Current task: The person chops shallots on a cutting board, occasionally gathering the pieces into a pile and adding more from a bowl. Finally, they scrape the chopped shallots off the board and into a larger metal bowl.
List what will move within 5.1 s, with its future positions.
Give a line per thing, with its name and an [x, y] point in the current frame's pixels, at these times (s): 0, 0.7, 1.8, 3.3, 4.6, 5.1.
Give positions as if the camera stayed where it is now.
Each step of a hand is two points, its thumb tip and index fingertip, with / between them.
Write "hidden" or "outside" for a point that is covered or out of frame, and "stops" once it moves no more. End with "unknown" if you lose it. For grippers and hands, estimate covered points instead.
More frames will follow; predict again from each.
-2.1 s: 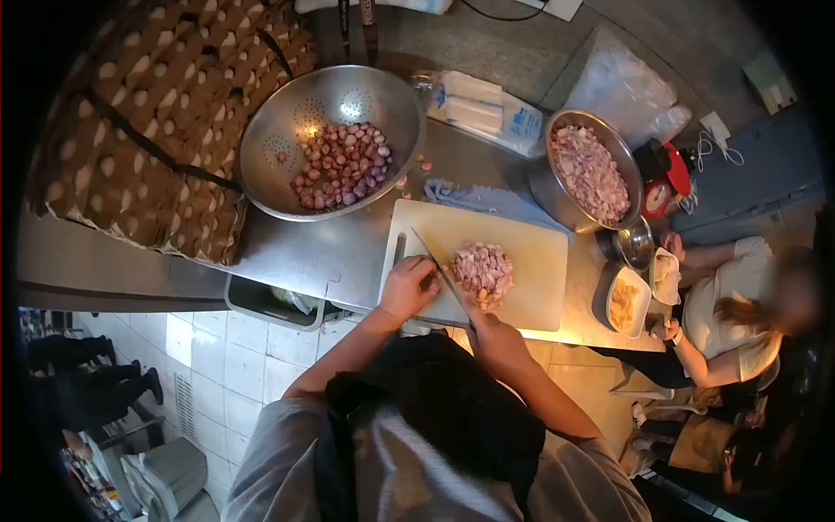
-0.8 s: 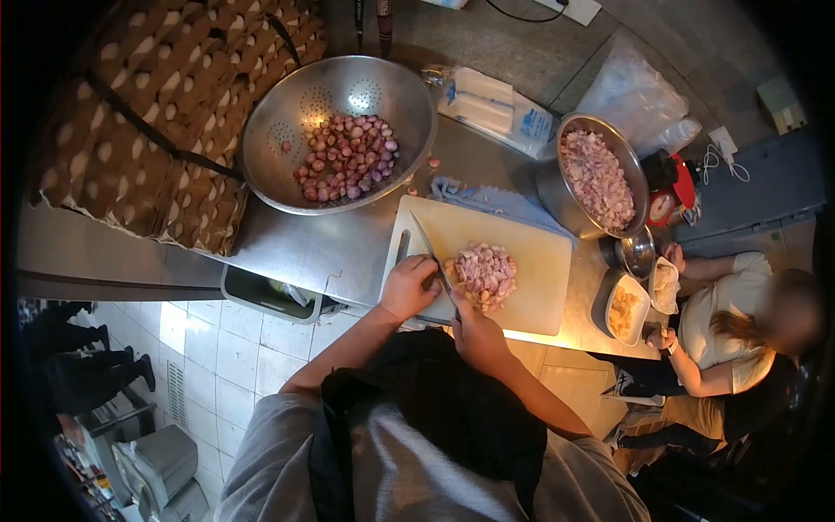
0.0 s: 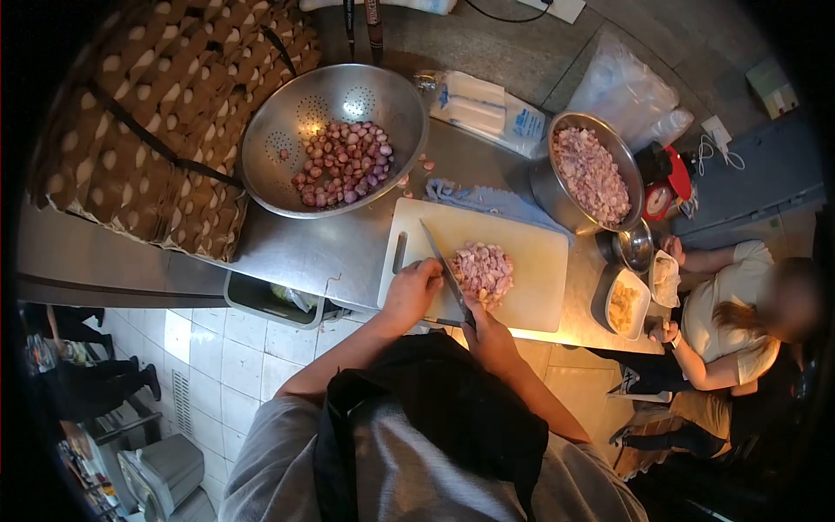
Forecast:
chef's knife: [445, 266] [448, 269] [452, 273] [452, 268] [445, 264] [427, 289]
peeled shallot: [440, 273] [435, 277] [446, 276] [422, 269] [446, 280] hidden
left hand: [442, 282]/[437, 271] [426, 288]/[424, 284] [438, 286]/[446, 279] [422, 268]/[424, 260] [435, 289]/[442, 287] [399, 230]/[401, 221]
right hand: [463, 327]/[468, 295] [466, 333]/[472, 300] [467, 336]/[472, 306] [467, 328]/[474, 295] [459, 321]/[465, 287] [450, 338]/[452, 308]

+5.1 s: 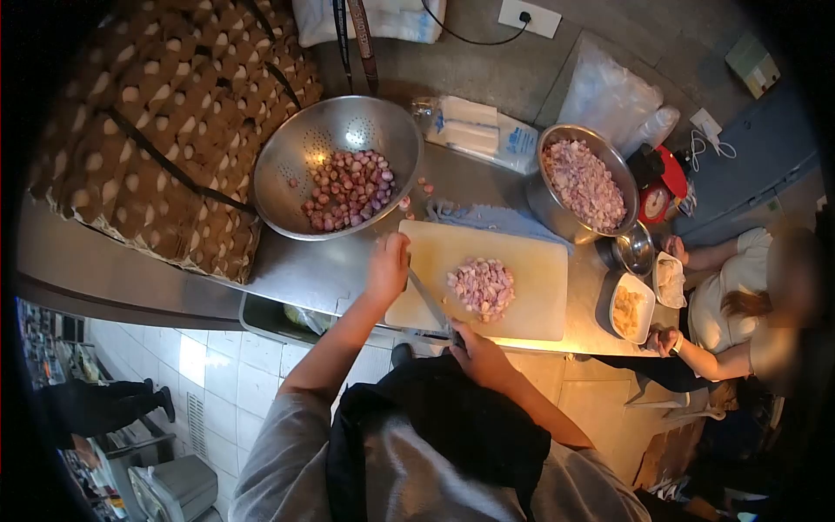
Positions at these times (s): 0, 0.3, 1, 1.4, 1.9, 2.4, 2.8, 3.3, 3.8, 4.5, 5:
chef's knife: [431, 303] [459, 290] [454, 285] [454, 292] [458, 297] [458, 301] [454, 293] [454, 293] [458, 288] [436, 276] [443, 296]
peeled shallot: [404, 204] [410, 197] [441, 286] [435, 285] [435, 282] [435, 281] [434, 280] hidden hidden [439, 292] hidden
left hand: [402, 249]/[403, 240] [406, 212]/[413, 192] [439, 296]/[437, 284] [438, 291]/[435, 280] [436, 287]/[430, 277] [437, 287]/[435, 275] [438, 287]/[436, 275] [451, 296]/[456, 280] [444, 307]/[441, 297] stops
right hand: [455, 348]/[455, 319] [475, 345]/[478, 313] [482, 339]/[482, 307] [481, 350]/[480, 313] [478, 359]/[484, 322] [483, 359]/[485, 322] [476, 346]/[479, 312] [470, 337]/[470, 308] [475, 339]/[479, 306] [456, 330]/[458, 297] [453, 324]/[453, 290]

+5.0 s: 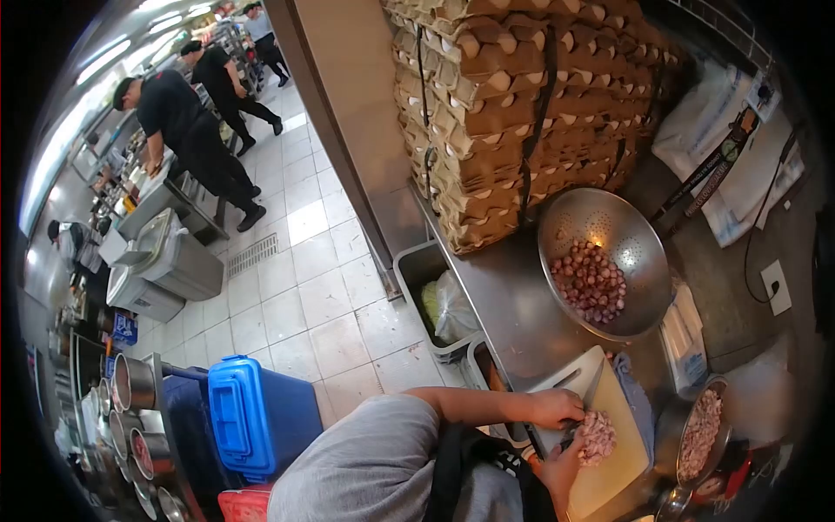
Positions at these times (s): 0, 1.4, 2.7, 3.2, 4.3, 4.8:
chef's knife: [574, 424] [612, 424] [587, 419] [588, 408] stops
peeled shallot: hidden [593, 417] [576, 425] stops
left hand: [564, 428]/[572, 419] [589, 415]/[597, 409] [563, 430]/[575, 424] [565, 428]/[574, 421] stops
right hand: [558, 447]/[583, 427] [580, 455]/[604, 443] [560, 462]/[585, 441] [559, 453]/[583, 433] [555, 451]/[580, 433] [563, 447]/[588, 427]

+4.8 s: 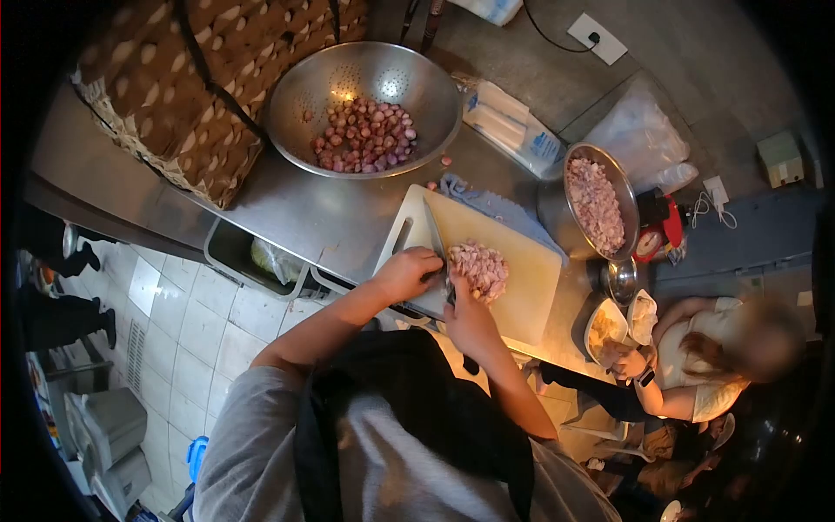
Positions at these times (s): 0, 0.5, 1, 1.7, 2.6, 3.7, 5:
chef's knife: [441, 252] [434, 272] [459, 272] [451, 267] [441, 249] [434, 247] [442, 250]
peeled shallot: [446, 161] [446, 161] [442, 198] [436, 264] [432, 267] stops
left hand: [431, 279]/[434, 269] [438, 184]/[449, 173] [453, 161]/[453, 160] [433, 264]/[434, 259] [424, 271]/[432, 267] stops
right hand: [446, 302]/[455, 267] [445, 327]/[453, 297] [460, 328]/[471, 297] [453, 327]/[459, 293] [446, 314]/[450, 278] [438, 308]/[445, 275] [445, 309]/[453, 274]

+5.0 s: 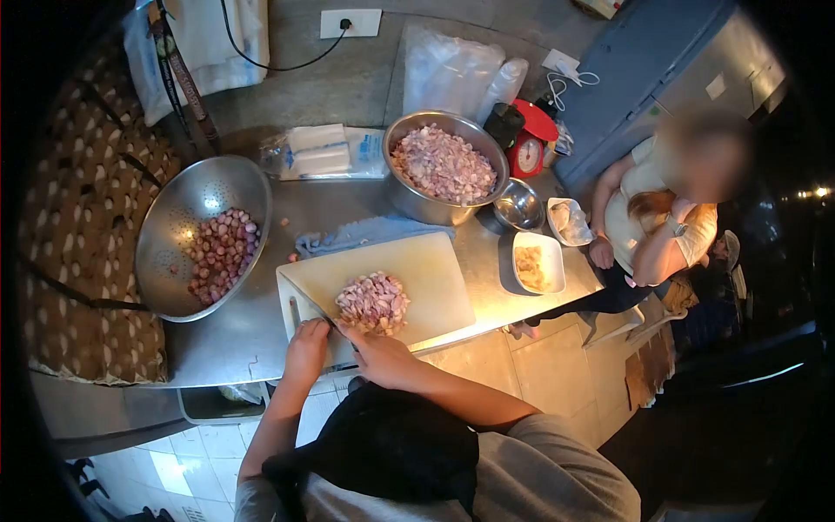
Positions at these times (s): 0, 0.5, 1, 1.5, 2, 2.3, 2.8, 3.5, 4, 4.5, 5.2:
chef's knife: [321, 311] [346, 312] [336, 309] [335, 314] [321, 306] [325, 315] [320, 310] [329, 305] [323, 302] stops
peeled shallot: [292, 257] [292, 257] [295, 252] [326, 328] [330, 327] stops
left hand: [322, 337]/[325, 329] [280, 303]/[280, 290] [296, 256]/[294, 250] [328, 331]/[322, 324] [330, 335]/[324, 327] [332, 334]/[327, 325] [332, 335]/[326, 325] [337, 330]/[332, 322] [334, 335]/[330, 323] stops
right hand: [357, 355]/[344, 323] [379, 357]/[370, 327] [375, 357]/[365, 327] [374, 364]/[365, 331] [358, 354]/[348, 324] [362, 357]/[351, 325] [355, 352]/[343, 318] [362, 350]/[354, 317] [356, 350]/[349, 321] [355, 355]/[348, 324] [353, 347]/[347, 317]

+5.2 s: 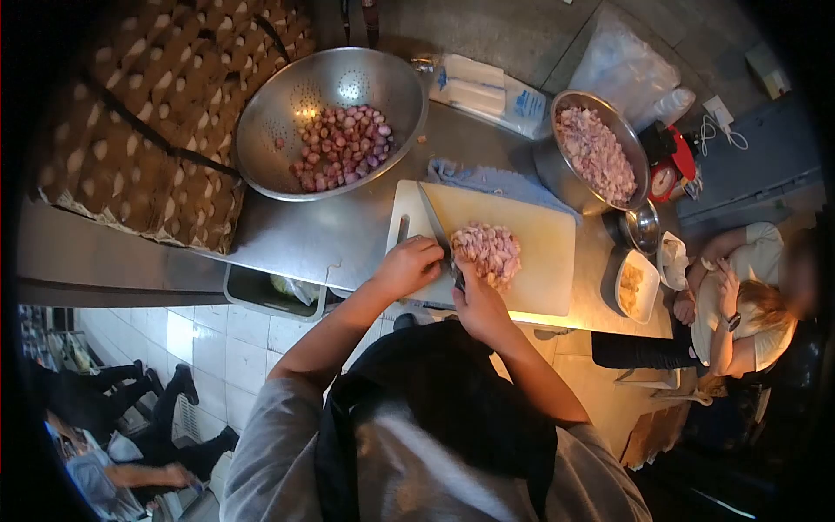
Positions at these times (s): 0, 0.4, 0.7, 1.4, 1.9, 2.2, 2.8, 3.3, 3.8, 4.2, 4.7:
chef's knife: [441, 234] [456, 252] [460, 252] [448, 247] [445, 250] [442, 246] [439, 242] [445, 242] [441, 238] [440, 241] [435, 234]
small shallot piece: [421, 138] [421, 138] [416, 137] [443, 260] stops
left hand: [434, 267]/[436, 257] [421, 165]/[427, 140] [408, 153]/[411, 133] [437, 272]/[442, 261] stops
right hand: [454, 291]/[461, 259] [476, 314]/[481, 280] [477, 311]/[483, 279] [470, 311]/[472, 277] [466, 305]/[465, 269] [459, 303]/[462, 270] [454, 300]/[456, 265] [463, 300]/[468, 269] [455, 302]/[459, 268] [456, 299]/[459, 263] [450, 292]/[454, 258]

